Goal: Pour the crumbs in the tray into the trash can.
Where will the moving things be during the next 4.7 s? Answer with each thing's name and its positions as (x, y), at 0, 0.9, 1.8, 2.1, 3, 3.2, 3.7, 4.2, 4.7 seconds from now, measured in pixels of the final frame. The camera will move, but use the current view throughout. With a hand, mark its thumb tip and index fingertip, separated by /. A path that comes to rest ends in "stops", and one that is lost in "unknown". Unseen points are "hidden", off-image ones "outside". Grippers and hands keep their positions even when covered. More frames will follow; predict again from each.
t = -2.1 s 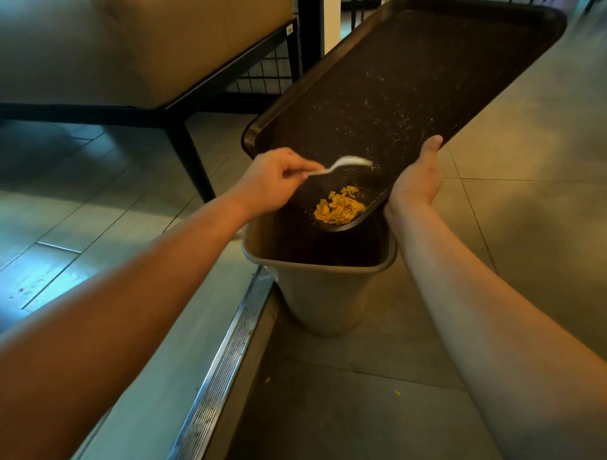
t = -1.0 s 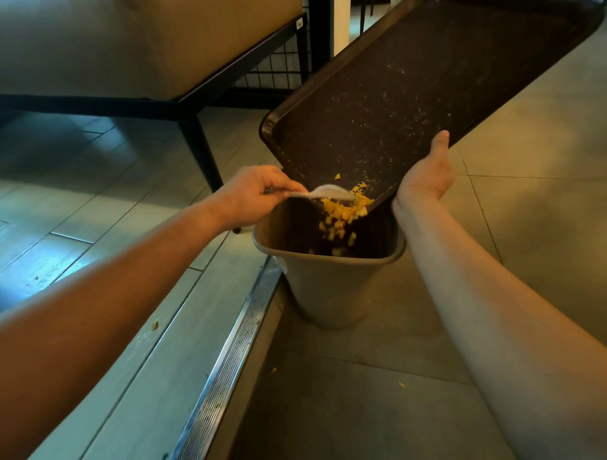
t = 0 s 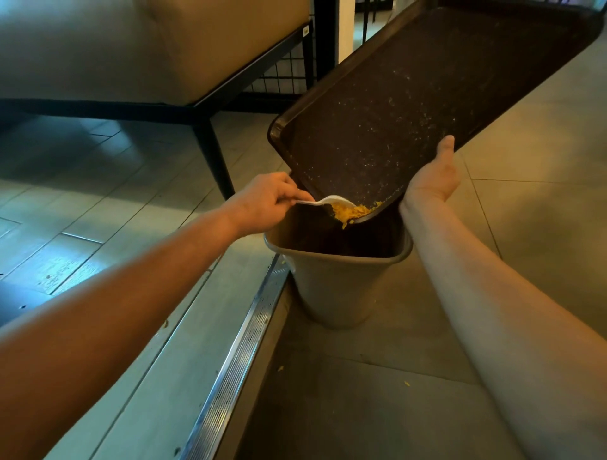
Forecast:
white plastic spoon: (324, 201) (315, 187) (326, 194) (327, 204) (325, 201) (324, 180) (316, 183) (328, 201) (326, 197)
left hand: (295, 198)/(314, 197) (290, 175)/(307, 177) (296, 192)/(316, 188) (290, 197)/(312, 195) (301, 188)/(323, 188) (298, 175)/(316, 171) (288, 174)/(306, 173) (301, 188)/(322, 188) (296, 179)/(318, 179)

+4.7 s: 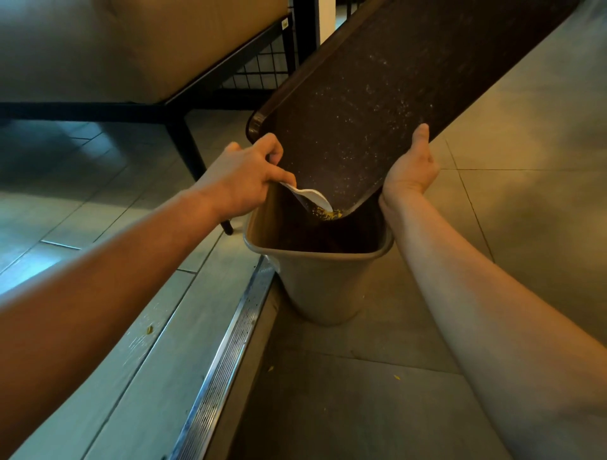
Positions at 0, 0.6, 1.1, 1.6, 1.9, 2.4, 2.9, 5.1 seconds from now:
dark brown plastic tray: (403, 81) (406, 82) (407, 84) (408, 91) (406, 87) (402, 82) (401, 82) (372, 75)
white plastic spoon: (306, 193) (299, 198) (297, 213) (288, 214) (294, 183) (306, 196) (290, 189) (331, 183)
left hand: (274, 177)/(297, 176) (273, 187)/(291, 183) (262, 210)/(285, 202) (257, 210)/(277, 203) (268, 175)/(283, 172) (280, 183)/(297, 179) (264, 182)/(281, 177) (298, 185)/(308, 172)
right hand: (418, 129)/(398, 137) (417, 130)/(397, 137) (413, 129)/(395, 134) (416, 129)/(398, 135) (416, 130)/(398, 135) (415, 130)/(396, 138) (414, 130)/(395, 137) (397, 134)/(390, 128)

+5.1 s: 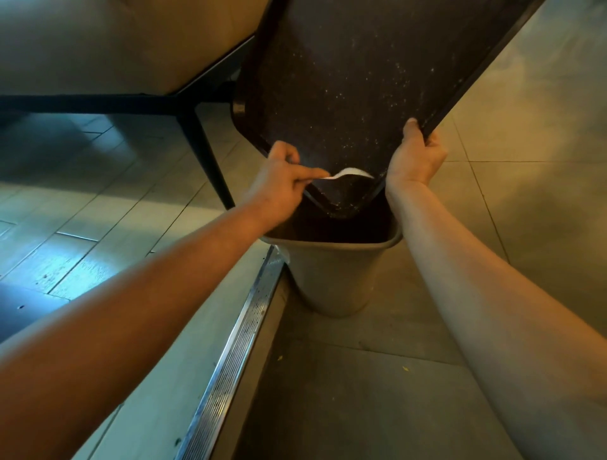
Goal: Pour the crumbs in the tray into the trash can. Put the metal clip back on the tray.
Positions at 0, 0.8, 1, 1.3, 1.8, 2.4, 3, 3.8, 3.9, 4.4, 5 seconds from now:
dark brown plastic tray: (384, 62) (381, 63) (384, 61) (384, 62) (386, 61) (404, 48) (409, 75) hidden hidden hidden hidden
white plastic spoon: (341, 174) (314, 194) (313, 205) (314, 205) (304, 213) hidden hidden hidden hidden hidden hidden
left hand: (308, 175)/(318, 163) (294, 190)/(304, 181) (290, 194)/(304, 184) (287, 199)/(300, 194) (281, 203)/(294, 199) (313, 178)/(304, 181) (285, 164)/(280, 168) unknown
right hand: (409, 122)/(402, 117) (410, 121)/(404, 118) (411, 121)/(403, 119) (413, 120)/(406, 115) (410, 122)/(404, 115) (413, 126)/(404, 122) (426, 121)/(423, 109) unknown

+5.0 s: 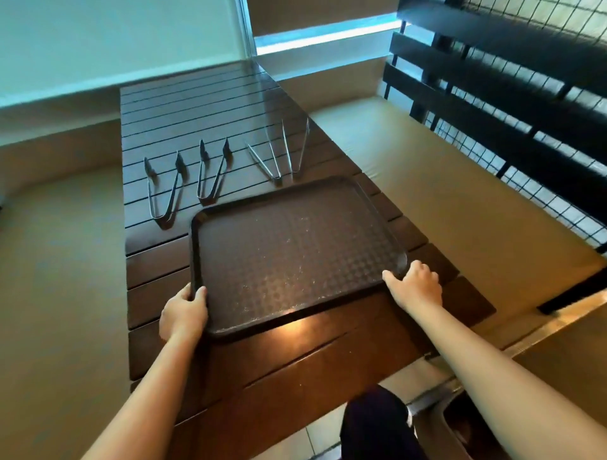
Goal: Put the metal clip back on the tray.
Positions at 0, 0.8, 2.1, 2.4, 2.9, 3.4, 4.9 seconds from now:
dark brown plastic tray: (294, 253) (285, 244) stops
metal tongs with slotted tips: (296, 152) (296, 152) (300, 106) (308, 147) (325, 210) (343, 212) (341, 204)
metal tongs with narrow slotted tips: (268, 161) (268, 161) (268, 161) (268, 161) (268, 161) (268, 161) (290, 149)
left hand: (199, 287)/(193, 282) (217, 254)/(197, 246) (284, 135)/(292, 112) (266, 163)/(283, 154) (319, 206)/(306, 181) (340, 229)/(323, 200) (271, 163)/(269, 141)
right hand: (387, 267)/(414, 266) (383, 218)/(383, 225) (360, 179)/(362, 168) (331, 139)/(328, 119) (351, 220)/(353, 228) (362, 221)/(364, 228) (336, 148)/(341, 131)

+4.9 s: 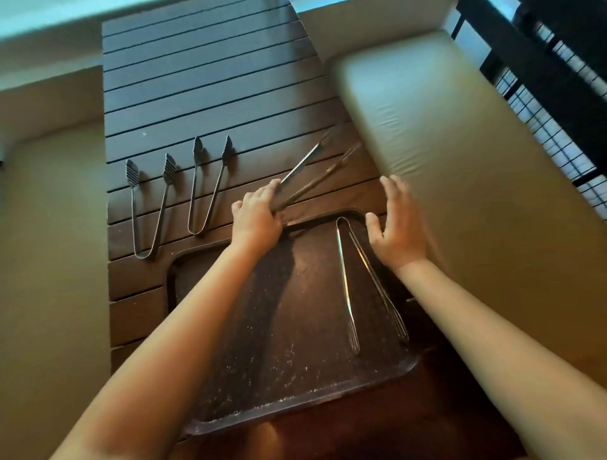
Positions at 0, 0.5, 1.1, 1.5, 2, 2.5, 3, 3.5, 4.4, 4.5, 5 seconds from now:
metal tongs with narrow slotted tips: (305, 178) (306, 259) (312, 294) (316, 294) (314, 288) stops
U-shaped metal tongs with scalloped tips: (207, 188) (207, 188) (207, 188) (207, 188) (207, 188) (206, 181) (259, 212) (249, 262) (270, 303) stops
left hand: (277, 211)/(277, 176) (256, 234)/(243, 203) (300, 305)/(304, 288) (316, 299)/(297, 273) (228, 206)/(198, 188) (213, 202)/(185, 196) (233, 235)/(236, 194) (243, 276)/(207, 245) (265, 321)/(250, 290) (256, 298)/(237, 275) (180, 222)/(147, 210)
right hand: (366, 212)/(378, 179) (344, 263)/(333, 265) (337, 304)/(336, 294) (325, 291)/(335, 275) (389, 222)/(390, 208) (383, 225)/(383, 206) (275, 209)/(262, 175) (281, 281)/(276, 279) (277, 307)/(285, 283) (275, 286)/(286, 257) (384, 213)/(392, 201)

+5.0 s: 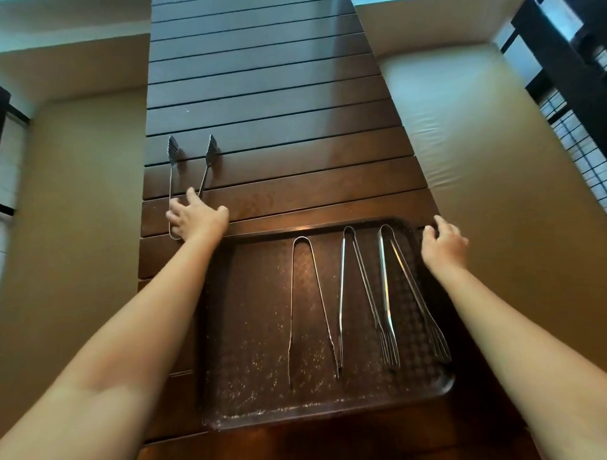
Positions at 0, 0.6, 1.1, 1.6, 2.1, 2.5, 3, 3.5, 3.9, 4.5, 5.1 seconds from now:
metal tongs with slotted tips: (402, 292) (402, 292) (402, 292) (402, 292) (402, 292) (402, 292) (406, 299) (408, 296) (409, 293) (406, 280) (406, 280)
U-shaped metal tongs with scalloped tips: (188, 185) (187, 181) (282, 233) (271, 275) (249, 321) (249, 321) (245, 318) stops
left hand: (218, 207)/(186, 191) (203, 197)/(167, 196) (254, 255)/(260, 206) (254, 292)/(227, 253) (228, 348)/(222, 305) (238, 341)/(220, 305) (398, 320)/(395, 287) (394, 310)/(389, 275) (400, 297)/(389, 268) (336, 293)/(337, 256) (337, 290)/(336, 252)
right hand: (430, 227)/(437, 215) (429, 231)/(439, 212) (314, 238)/(307, 196) (307, 301)/(302, 302) (278, 340)/(276, 334) (265, 334)/(268, 305) (427, 312)/(431, 285) (432, 321)/(426, 295) (428, 317)/(429, 290) (370, 317)/(378, 303) (372, 314)/(377, 302)

